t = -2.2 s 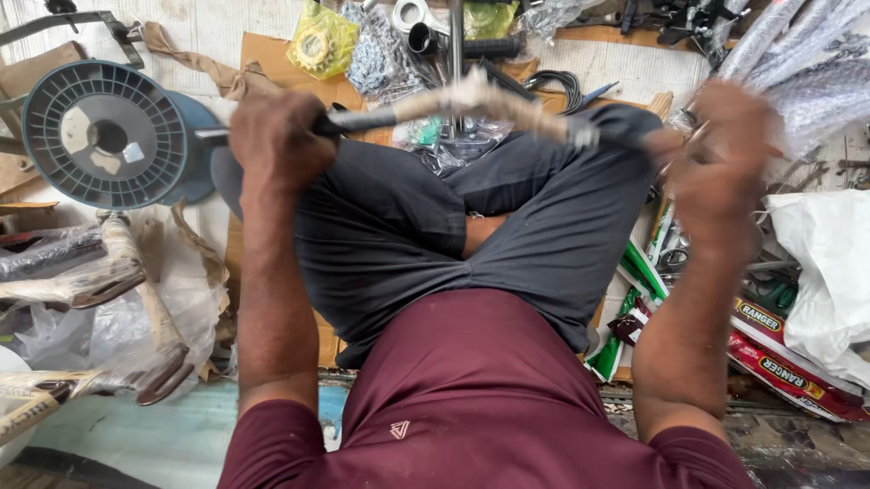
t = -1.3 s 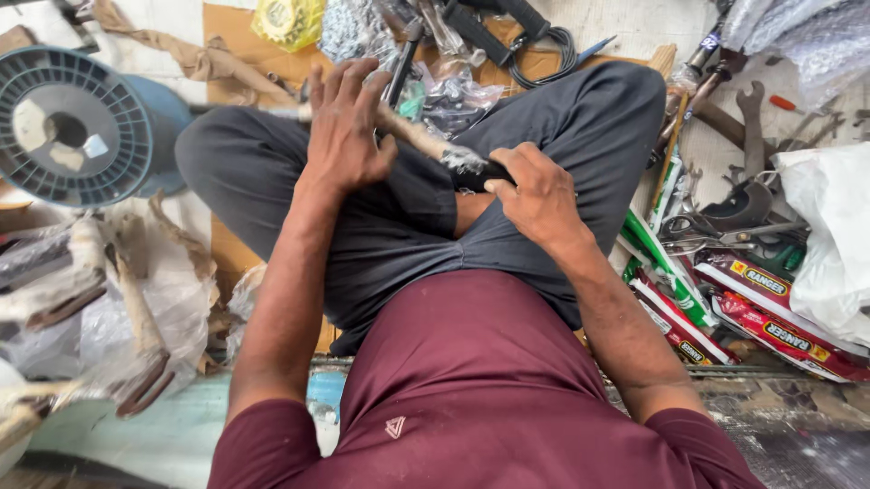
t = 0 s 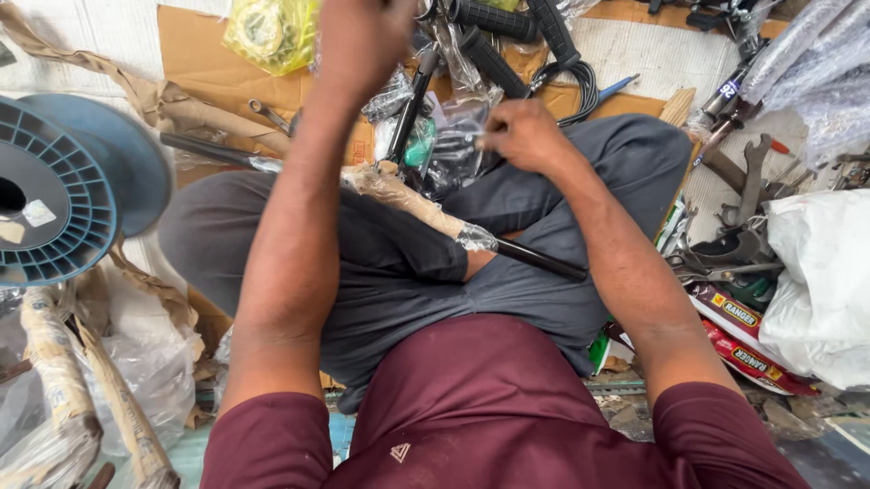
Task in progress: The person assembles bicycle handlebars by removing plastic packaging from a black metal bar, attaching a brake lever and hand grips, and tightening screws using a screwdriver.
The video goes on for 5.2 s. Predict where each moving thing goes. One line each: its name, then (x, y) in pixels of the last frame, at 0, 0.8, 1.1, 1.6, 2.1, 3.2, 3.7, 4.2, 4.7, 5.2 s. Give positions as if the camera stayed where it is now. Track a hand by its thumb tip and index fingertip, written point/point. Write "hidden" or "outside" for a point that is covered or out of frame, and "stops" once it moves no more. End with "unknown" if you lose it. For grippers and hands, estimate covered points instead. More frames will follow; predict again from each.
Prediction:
clear plastic bag: (458, 143) (476, 74) (479, 90) (498, 75) (414, 70) (412, 68) (412, 88) (344, 61) (359, 96) (397, 84)
black brake lever: (455, 140) (480, 60) (487, 61) (499, 62) (426, 57) (422, 51) hidden hidden hidden hidden
black brake lever: hidden (464, 98) (477, 124) (495, 107) hidden hidden hidden hidden hidden hidden
large metal scissors: (714, 269) (714, 269) (714, 269) (714, 269) (710, 267) (703, 263) (771, 236) (715, 188) (731, 212) (705, 225)
right hand: (473, 151)/(485, 131) (531, 61)/(518, 32) (481, 89)/(479, 64) (504, 67)/(506, 51) (726, 158)/(741, 145) (679, 255)/(730, 257) (742, 283)/(749, 256) (663, 207)/(699, 198) (690, 227)/(693, 222) (412, 79)/(412, 47)

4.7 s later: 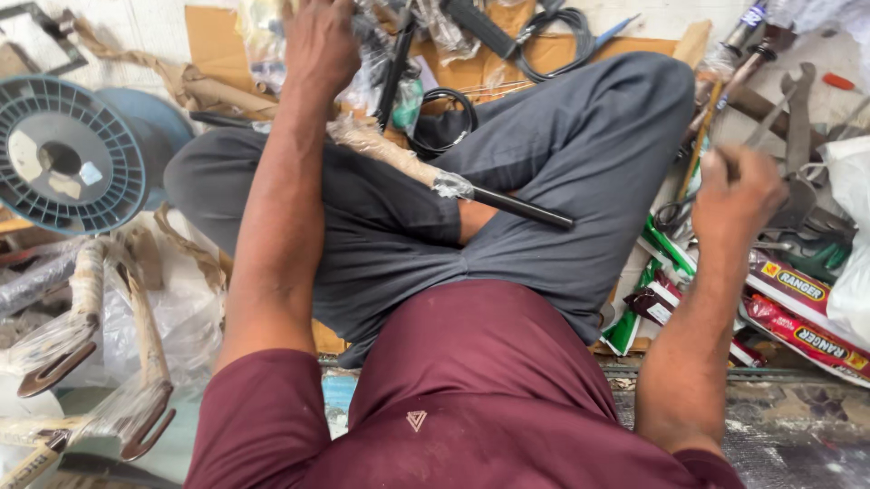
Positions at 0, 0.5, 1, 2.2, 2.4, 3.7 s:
clear plastic bag: (356, 57) (364, 21) (367, 17) (381, 55) (385, 42) (469, 118)
large metal scissors: (754, 139) (724, 160) stops
left hand: (343, 22)/(350, 6) outside outside outside outside/(354, 6) (484, 166)/(481, 124)
right hand: (710, 165)/(713, 158) (376, 13)/outside (372, 18)/outside (380, 2)/(386, 5) outside (503, 89)/(499, 91)

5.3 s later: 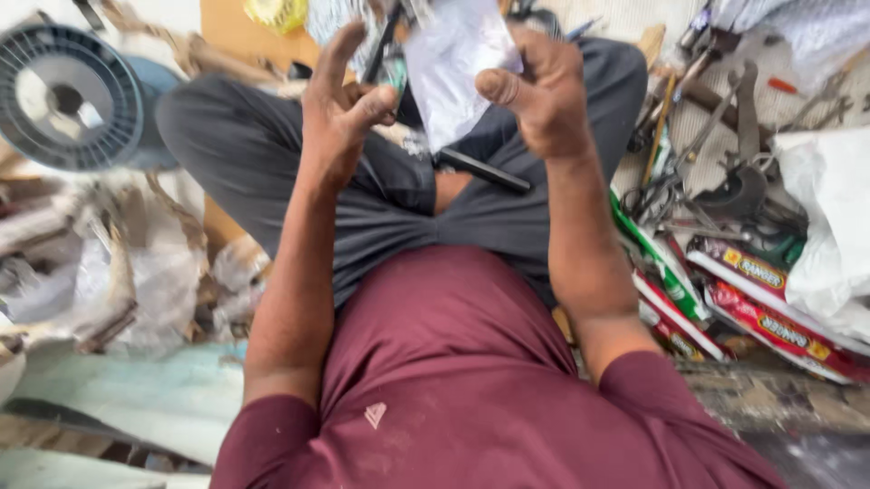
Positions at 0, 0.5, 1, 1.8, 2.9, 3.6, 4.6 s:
clear plastic bag: (455, 65) (152, 84) (191, 273) (196, 240) (147, 250) hidden hidden
black brake lever: hidden hidden hidden (471, 9) outside (443, 3) outside
black brake lever: hidden hidden hidden (461, 30) (460, 39) (423, 59) outside
left hand: (384, 79)/(350, 18) (164, 137)/(163, 126) (173, 292)/(156, 298) (238, 251)/(222, 276) (254, 175)/(239, 174) (420, 10)/(413, 18) outside

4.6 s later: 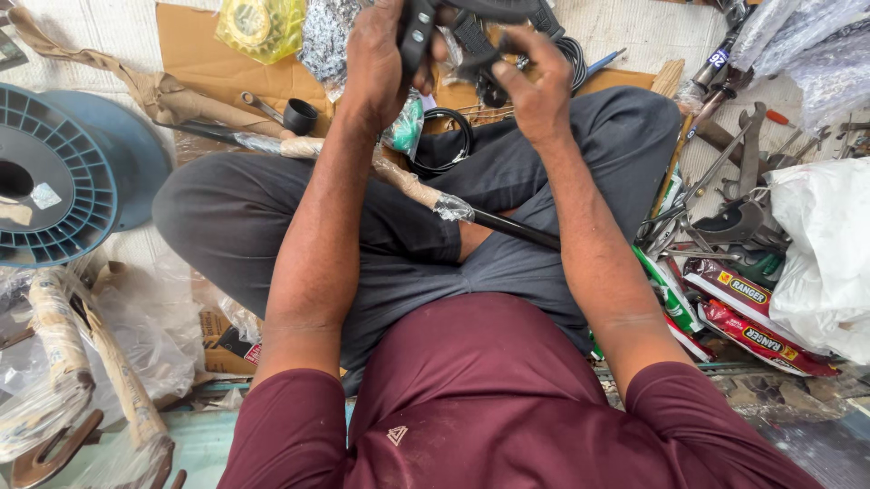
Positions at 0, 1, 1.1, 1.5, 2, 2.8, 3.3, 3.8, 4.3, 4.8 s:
black handlebar with paper wrapping: (374, 159) (340, 159) (347, 156) (319, 122) (324, 113) (313, 37) (309, 39) (301, 44) (336, 91) (360, 133)
black brake lever: (478, 38) (600, 55) (609, 55) (770, 169) (712, 186) outside (650, 137) (637, 80) (622, 260) (606, 132)
black brake lever: (416, 34) (455, 118) stops
left hand: outside/(440, 18) (506, 258)/(503, 221) (508, 241)/(511, 216) (526, 211)/(518, 200) (464, 158)/(459, 153) (464, 54)/(443, 40) (460, 88)/(442, 59) (458, 81)/(437, 63) (464, 170)/(470, 151) (555, 186)/(568, 133)
right hand: (500, 65)/(502, 36) (636, 45)/(588, 54) (638, 59)/(592, 54) (746, 178)/(738, 148) (660, 178)/(647, 164) (588, 7)/(580, 22) (567, 118)/(609, 86) (565, 97)/(572, 85) (574, 243)/(594, 240) (598, 119)/(557, 101)

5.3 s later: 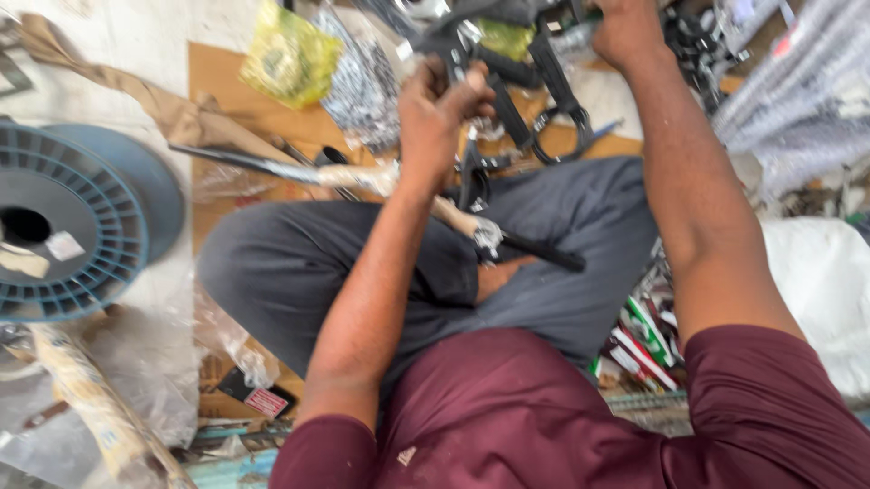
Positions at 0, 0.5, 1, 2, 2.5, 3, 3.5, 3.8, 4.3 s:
black handlebar with paper wrapping: (385, 181) (385, 181) (385, 181) (385, 181) (385, 181) (383, 167) (379, 102) (377, 101) (369, 92)
black brake lever: (451, 34) (490, 46) (483, 44) (508, 83) (611, 191) (766, 255) (745, 145) (723, 128) (673, 240)
green-handled screwdriver: hidden (612, 46) (638, 160) (595, 161) (636, 117) stops
left hand: (478, 65)/(469, 61) (493, 79)/(454, 39) (507, 78)/(472, 55) (517, 112)/(496, 85) (589, 237)/(586, 195) (542, 250)/(534, 248) (532, 135)/(516, 133) (523, 131)/(508, 125) (523, 152)/(517, 125)
right hand: (601, 22)/(597, 4) (636, 49)/(644, 33) (659, 198)/(658, 176) (627, 207)/(614, 187) (611, 224)/(610, 186) (745, 238)/(733, 211) (709, 141)/(677, 127) (662, 131)/(635, 152) (638, 218)/(645, 203)

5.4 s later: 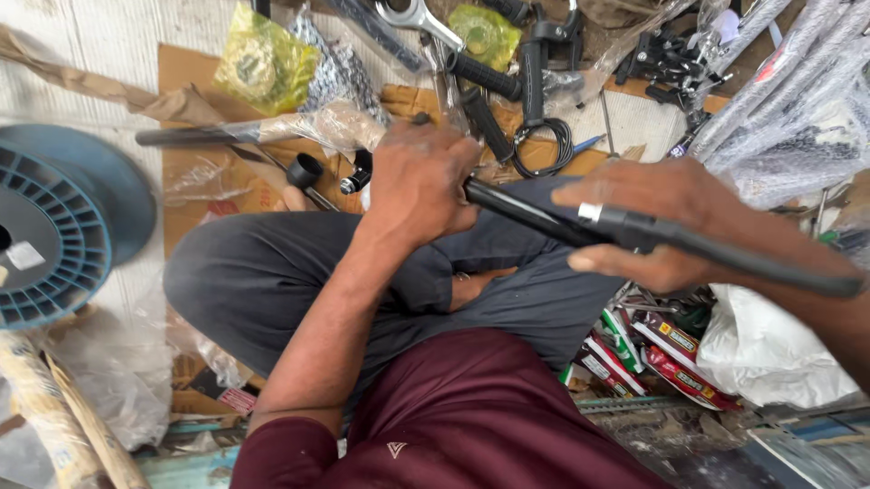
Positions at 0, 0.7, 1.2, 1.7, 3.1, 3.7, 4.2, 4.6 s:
black handlebar with paper wrapping: (340, 126) (342, 128) (347, 143) (351, 150) (340, 116) (343, 118) (340, 114) (332, 117)
black brake lever: (646, 231) (595, 246) (561, 232) (529, 220) (507, 125) (511, 132) (498, 135) (490, 124)
black rubber hand grip: (487, 125) (487, 125) hidden hidden hidden hidden (664, 238) (756, 249)
left hand: (471, 189)/(465, 168) (484, 191)/(481, 170) (489, 190)/(475, 178) (485, 176)/(478, 166) (470, 147)/(446, 148) (472, 133)/(438, 145) (463, 132)/(430, 149) (461, 127)/(426, 146)
right hand: (589, 258)/(573, 208) (568, 238)/(584, 225) (518, 251)/(551, 207) (491, 246)/(514, 198) (507, 101)/(494, 135) (486, 142)/(495, 122) (634, 251)/(710, 189) (744, 250)/(846, 222)

